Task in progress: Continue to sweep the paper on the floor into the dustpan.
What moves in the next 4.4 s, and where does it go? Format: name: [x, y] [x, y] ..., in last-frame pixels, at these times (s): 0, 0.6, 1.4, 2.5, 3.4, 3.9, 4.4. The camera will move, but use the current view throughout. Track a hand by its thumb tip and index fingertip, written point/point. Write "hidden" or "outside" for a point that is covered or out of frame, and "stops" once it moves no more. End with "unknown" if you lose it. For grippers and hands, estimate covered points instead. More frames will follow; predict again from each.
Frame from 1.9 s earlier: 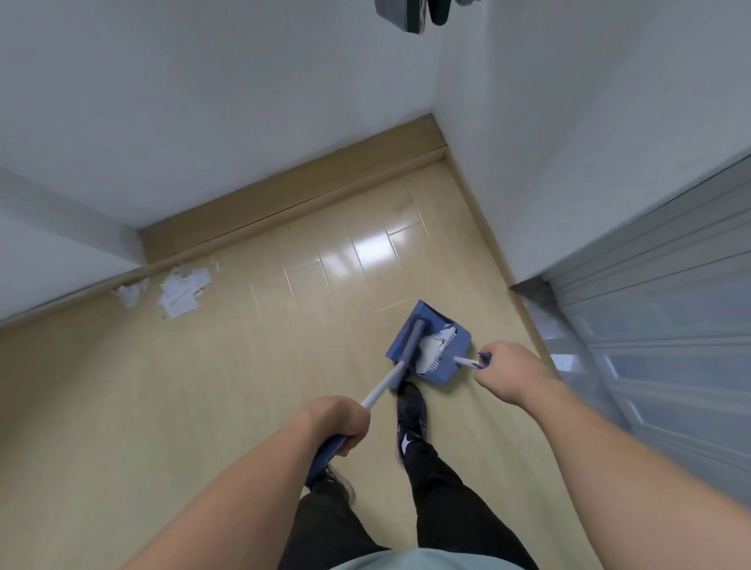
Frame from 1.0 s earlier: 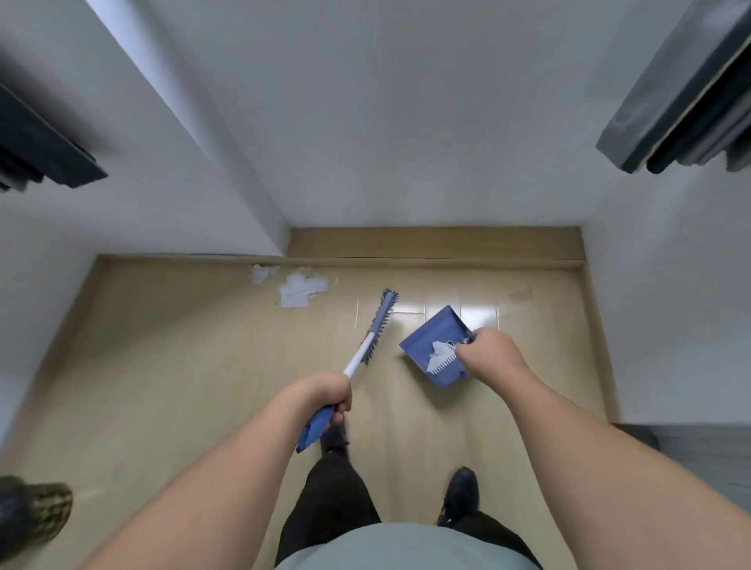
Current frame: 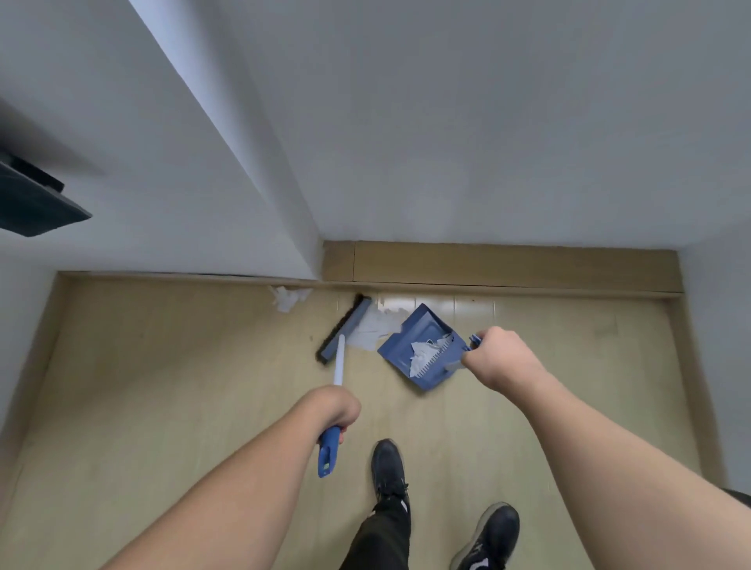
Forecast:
blue broom with white shaft: [339, 364] [343, 338] [420, 418] [483, 514] outside outside outside
blue long-handled dustpan: [424, 348] [440, 358] [507, 393] [668, 561] outside outside outside
small bunch of white paper scraps: [425, 355] [439, 365] hidden hidden hidden hidden hidden
large pile of white paper scraps: [374, 328] [401, 346] [425, 359] [506, 414] [570, 501] [555, 432] [484, 404]
left hand: [334, 417]/[337, 425] [313, 384]/[310, 387] [378, 502]/[370, 487] [446, 567]/outside outside outside outside
right hand: [479, 357]/[482, 361] [489, 372]/[484, 374] [544, 430]/[549, 440] outside outside outside outside

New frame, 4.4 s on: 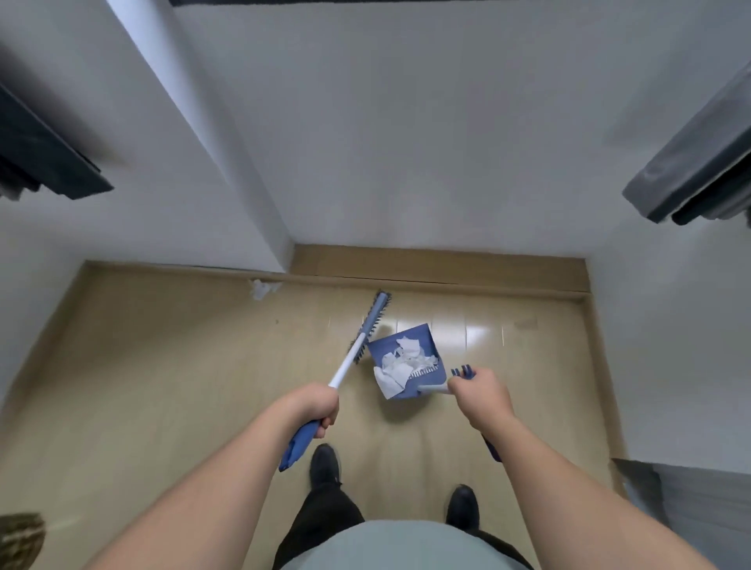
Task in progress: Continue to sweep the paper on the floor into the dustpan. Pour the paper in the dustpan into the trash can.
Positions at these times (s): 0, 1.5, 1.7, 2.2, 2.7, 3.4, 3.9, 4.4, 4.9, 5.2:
blue broom with white shaft: [346, 365] outside outside outside outside outside outside outside outside outside
blue long-handled dustpan: [407, 362] outside outside outside outside outside outside outside outside outside
large pile of white paper scraps: [401, 365] outside outside outside outside outside outside outside outside outside
left hand: [323, 415]/[328, 417] outside outside outside outside outside outside outside outside outside
right hand: [458, 385]/[461, 391] outside outside outside outside outside outside outside outside outside

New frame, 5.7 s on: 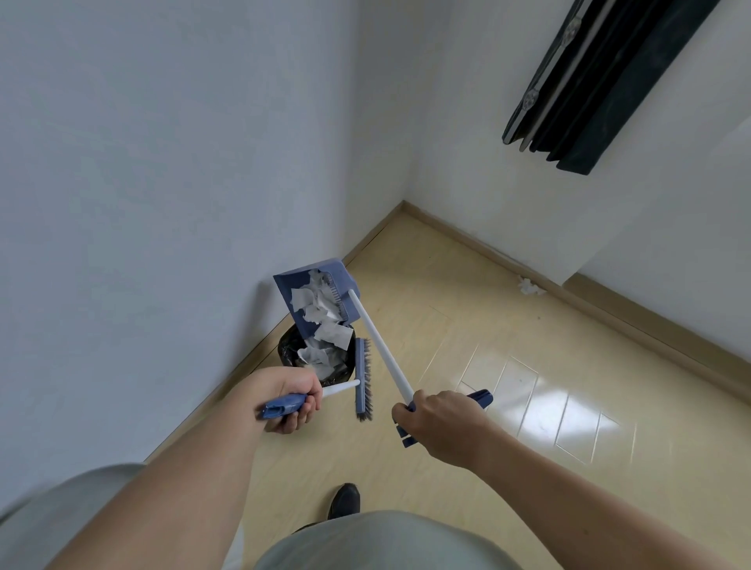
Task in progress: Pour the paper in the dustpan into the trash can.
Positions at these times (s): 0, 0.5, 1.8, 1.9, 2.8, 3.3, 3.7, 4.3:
blue broom with white shaft: [340, 388] [340, 393] [359, 346] [359, 344] [346, 342] [355, 358] [353, 361] [361, 340]
blue long-handled dustpan: [319, 299] [326, 304] [343, 303] [343, 302] [336, 296] [327, 296] [333, 284] [337, 268]
large pile of white paper scraps: [320, 307] [327, 316] [360, 321] [361, 320] [349, 318] [349, 324] [353, 347] [353, 347]
left hand: [311, 413]/[310, 403] [311, 420]/[309, 412] [338, 393]/[333, 386] [338, 394]/[332, 386] [317, 398]/[314, 390] [314, 408]/[317, 405] [312, 410]/[315, 409] [331, 381]/[334, 382]
right hand: [424, 419]/[410, 405] [437, 423]/[425, 410] [431, 411]/[425, 364] [455, 396]/[440, 362] [450, 384]/[448, 380] [463, 368]/[461, 363] [477, 371]/[482, 369] [478, 351]/[491, 360]

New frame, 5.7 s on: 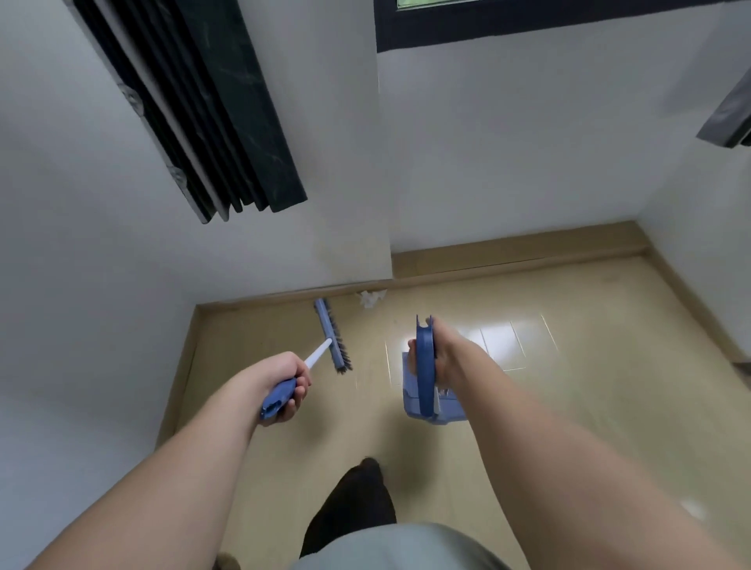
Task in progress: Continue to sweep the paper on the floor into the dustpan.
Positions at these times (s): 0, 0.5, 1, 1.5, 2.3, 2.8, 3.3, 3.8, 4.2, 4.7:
blue broom with white shaft: [317, 355] [317, 255] [345, 233] [376, 252] [387, 230] [236, 282] [191, 244] [283, 237] [294, 237] [477, 216]
blue long-handled dustpan: hidden [389, 274] [398, 231] [414, 226] [418, 227] [310, 238] [252, 231] [303, 221] [386, 224] [523, 226]
small crumpled white paper: [372, 299] [372, 299] [372, 299] [410, 226] [425, 219] [318, 229] [259, 225] [312, 214] [397, 217] [536, 222]
left hand: [303, 388]/[299, 381] [308, 275]/[308, 266] [335, 249]/[338, 244] [357, 265]/[357, 276] [371, 249]/[375, 249] [252, 298]/[245, 290] [223, 245]/[220, 241] [283, 258]/[280, 255] [303, 254]/[302, 248] [474, 239]/[477, 231]

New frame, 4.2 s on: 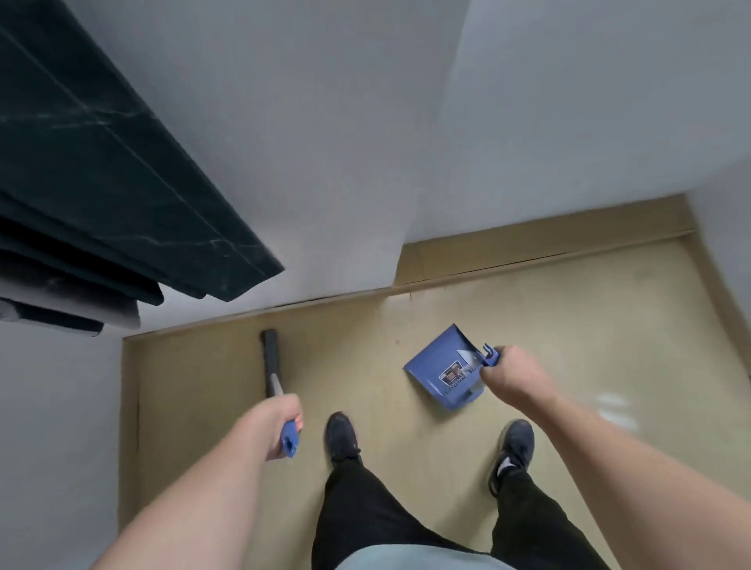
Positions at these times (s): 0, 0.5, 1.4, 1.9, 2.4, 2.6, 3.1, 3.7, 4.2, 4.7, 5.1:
blue broom with white shaft: [276, 384] [589, 329] outside outside outside outside outside outside outside outside outside
blue long-handled dustpan: [448, 369] [669, 361] outside outside outside outside outside outside outside outside outside
small crumpled white paper: [468, 358] [566, 362] [696, 323] outside outside outside outside outside [697, 303] [618, 342] [586, 343]
left hand: [298, 414]/[298, 420] [586, 376]/[597, 372] outside outside outside outside outside outside outside outside outside
right hand: [494, 372]/[492, 374] [740, 363]/[747, 370] outside outside outside outside outside outside outside outside outside

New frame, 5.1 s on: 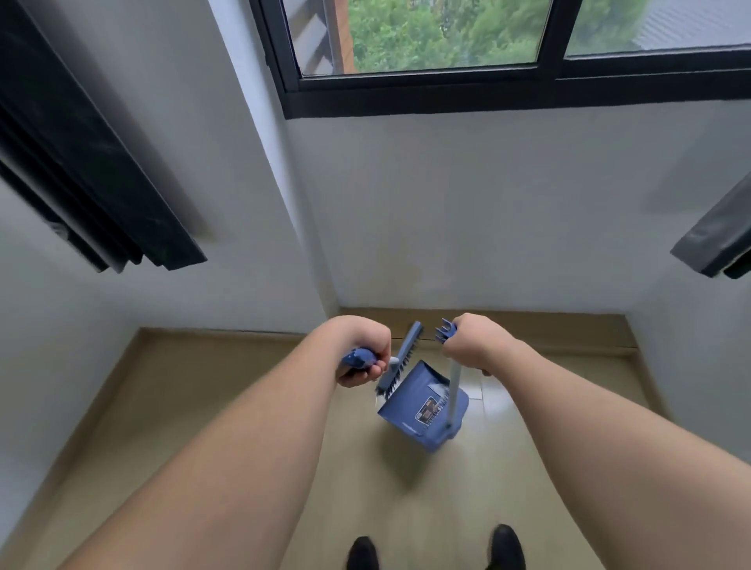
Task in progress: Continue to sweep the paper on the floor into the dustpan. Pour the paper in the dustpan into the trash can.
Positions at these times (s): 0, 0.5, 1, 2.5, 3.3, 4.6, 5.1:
blue broom with white shaft: [392, 361] [283, 405] [56, 494] outside outside outside hidden
blue long-handled dustpan: [425, 407] [322, 440] [94, 554] outside outside outside outside
small crumpled white paper: [439, 393] [338, 422] [116, 531] outside outside outside outside
left hand: [376, 362]/[383, 366] [265, 417]/[264, 425] [47, 510]/[29, 529] outside outside outside unknown
right hand: [459, 344]/[459, 348] [361, 367]/[365, 372] [162, 441]/[132, 458] outside outside outside outside

